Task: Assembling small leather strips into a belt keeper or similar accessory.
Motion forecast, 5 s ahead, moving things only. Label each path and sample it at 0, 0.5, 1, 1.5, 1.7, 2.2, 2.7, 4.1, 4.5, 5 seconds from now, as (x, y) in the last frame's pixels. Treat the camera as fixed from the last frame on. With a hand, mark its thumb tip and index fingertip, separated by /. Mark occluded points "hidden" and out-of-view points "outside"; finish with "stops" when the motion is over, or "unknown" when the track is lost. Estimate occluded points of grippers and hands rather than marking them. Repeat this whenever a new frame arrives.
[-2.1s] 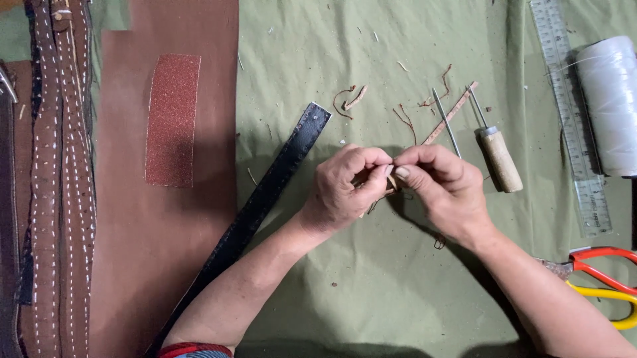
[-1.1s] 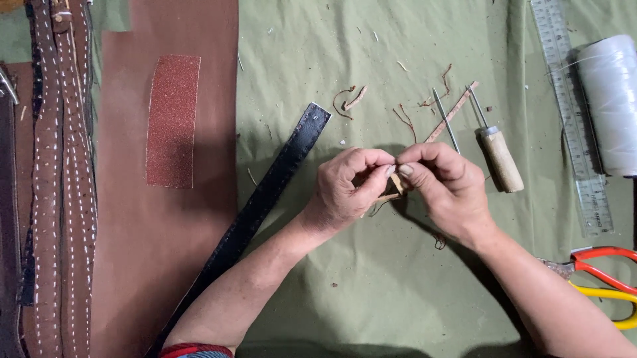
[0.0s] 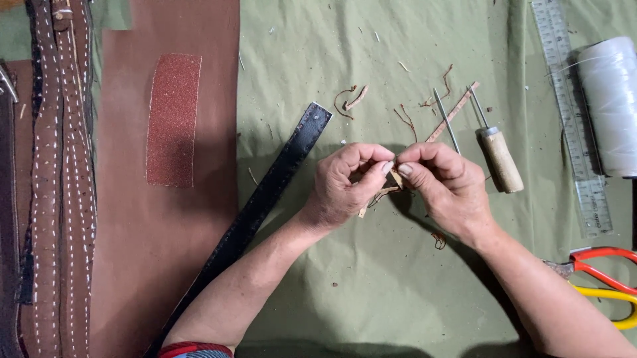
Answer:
right hand: (401, 165)/(400, 160) (398, 167)/(397, 159) (398, 167)/(394, 160) (400, 169)/(405, 153) (403, 169)/(408, 154) (404, 165)/(412, 152) (403, 163)/(411, 152) (399, 167)/(408, 151) (402, 167)/(406, 158) (402, 163)/(411, 148)

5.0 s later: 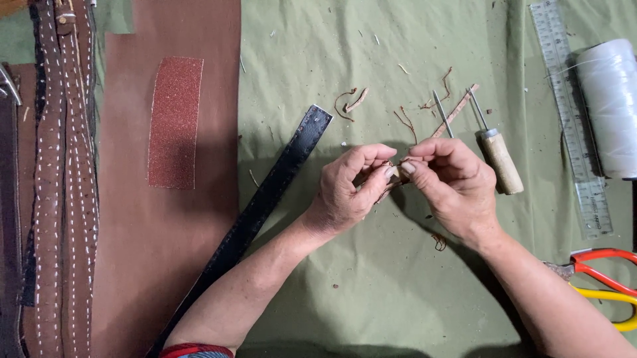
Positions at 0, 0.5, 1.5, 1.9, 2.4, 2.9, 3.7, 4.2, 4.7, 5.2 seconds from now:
small square frame of tan strips tied with brown cord: (392, 181) (394, 185) (392, 195) (393, 189) stops
left hand: (388, 165)/(390, 152) (387, 169)/(391, 165) (385, 173)/(388, 172) (382, 171)/(384, 169) (384, 172)/(389, 171) (392, 175)/(396, 173) stops
right hand: (401, 164)/(410, 150) (412, 159)/(414, 147) (402, 171)/(401, 169) (407, 174)/(404, 174) (406, 173)/(405, 170) (401, 172)/(411, 163) (399, 171)/(400, 165) (402, 173)/(409, 171) (402, 170)/(403, 165) (405, 170)/(406, 166)

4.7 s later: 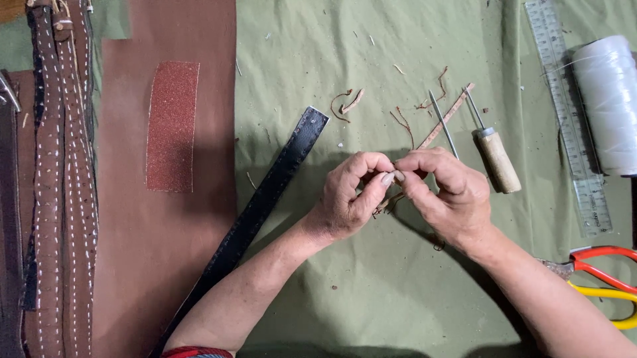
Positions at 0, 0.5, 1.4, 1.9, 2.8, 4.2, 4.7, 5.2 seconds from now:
left hand: (387, 174)/(389, 170) (389, 175)/(393, 171) (386, 168)/(386, 163) (390, 172)/(392, 171) (389, 176)/(391, 175) (383, 174)/(385, 174) (401, 186)/(388, 158) (386, 166)/(384, 149)
right hand: (399, 170)/(400, 165) (402, 170)/(403, 165) (403, 177)/(397, 175) (407, 171)/(401, 171) (401, 174)/(399, 170) (408, 166)/(398, 169) (405, 166)/(403, 161) (413, 152)/(409, 155)

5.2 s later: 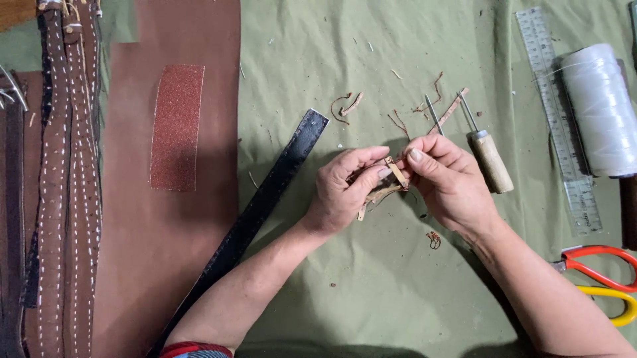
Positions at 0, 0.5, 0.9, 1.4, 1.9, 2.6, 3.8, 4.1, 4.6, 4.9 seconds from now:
small square frame of tan strips tied with brown cord: (383, 182) (387, 183) (378, 180) (388, 180) (378, 180) (373, 177) (373, 172) stops
left hand: (384, 165)/(382, 149) (381, 168)/(384, 154) (377, 158)/(382, 146) (379, 163)/(380, 158) (372, 153)/(374, 149) (365, 146)/(371, 146) (349, 136)/(368, 140) (367, 149)/(370, 145) stops
right hand: (410, 152)/(406, 154) (433, 135)/(418, 140) (395, 168)/(393, 162) (401, 163)/(399, 157) (421, 146)/(398, 151) (401, 157)/(386, 159) (398, 165)/(395, 163) (399, 167)/(396, 163) outside (614, 16)/outside

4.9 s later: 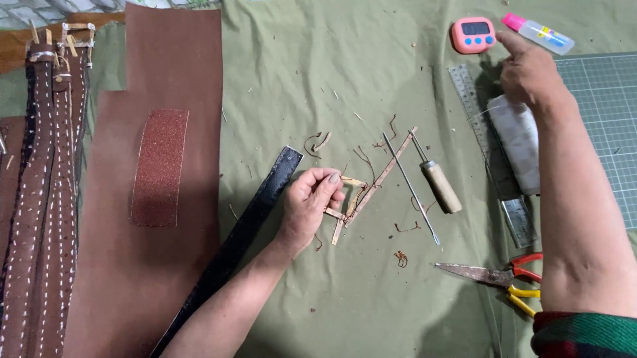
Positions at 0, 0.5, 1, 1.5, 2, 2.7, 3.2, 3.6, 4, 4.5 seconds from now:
small square frame of tan strips tied with brown cord: (343, 199) (343, 196) (351, 199) (351, 203) (358, 210) (362, 213) (363, 213) (363, 212) (367, 209) (368, 212)
left hand: (335, 178)/(339, 176) (334, 176)/(339, 175) (336, 177)/(341, 174) (344, 181)/(348, 177) (353, 188)/(354, 182) (361, 197)/(367, 194) (364, 198)/(371, 193) (355, 193)/(364, 188) (352, 196)/(371, 196) (362, 201)/(369, 198)
right hand: (520, 72)/(495, 33) (513, 75)/(482, 40) (392, 166)/(391, 168) (369, 185)/(369, 181) (360, 179)/(360, 186) (369, 181)/(371, 188) (371, 180)/(371, 189) stops

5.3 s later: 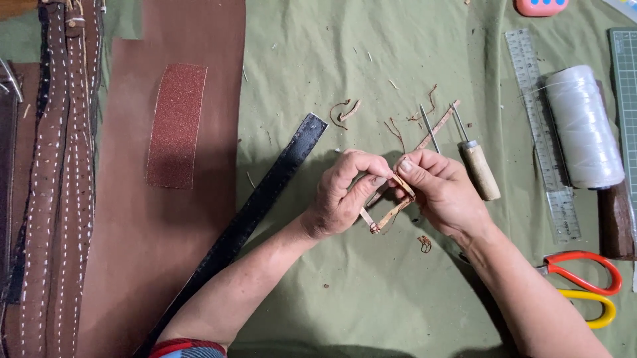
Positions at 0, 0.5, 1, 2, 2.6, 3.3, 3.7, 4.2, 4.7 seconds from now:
left hand: (380, 174)/(382, 172) (383, 176)/(381, 167) (387, 187)/(383, 177) (390, 185)/(393, 177) (387, 188)/(389, 181) (379, 183)/(379, 177) stops
right hand: (398, 160)/(395, 169) (401, 170)/(398, 166) (394, 184)/(395, 177) (408, 173)/(396, 161) (397, 183)/(397, 179) (390, 194)/(386, 189) (409, 176)/(399, 172) (399, 187)/(400, 175) (395, 189)/(396, 179)

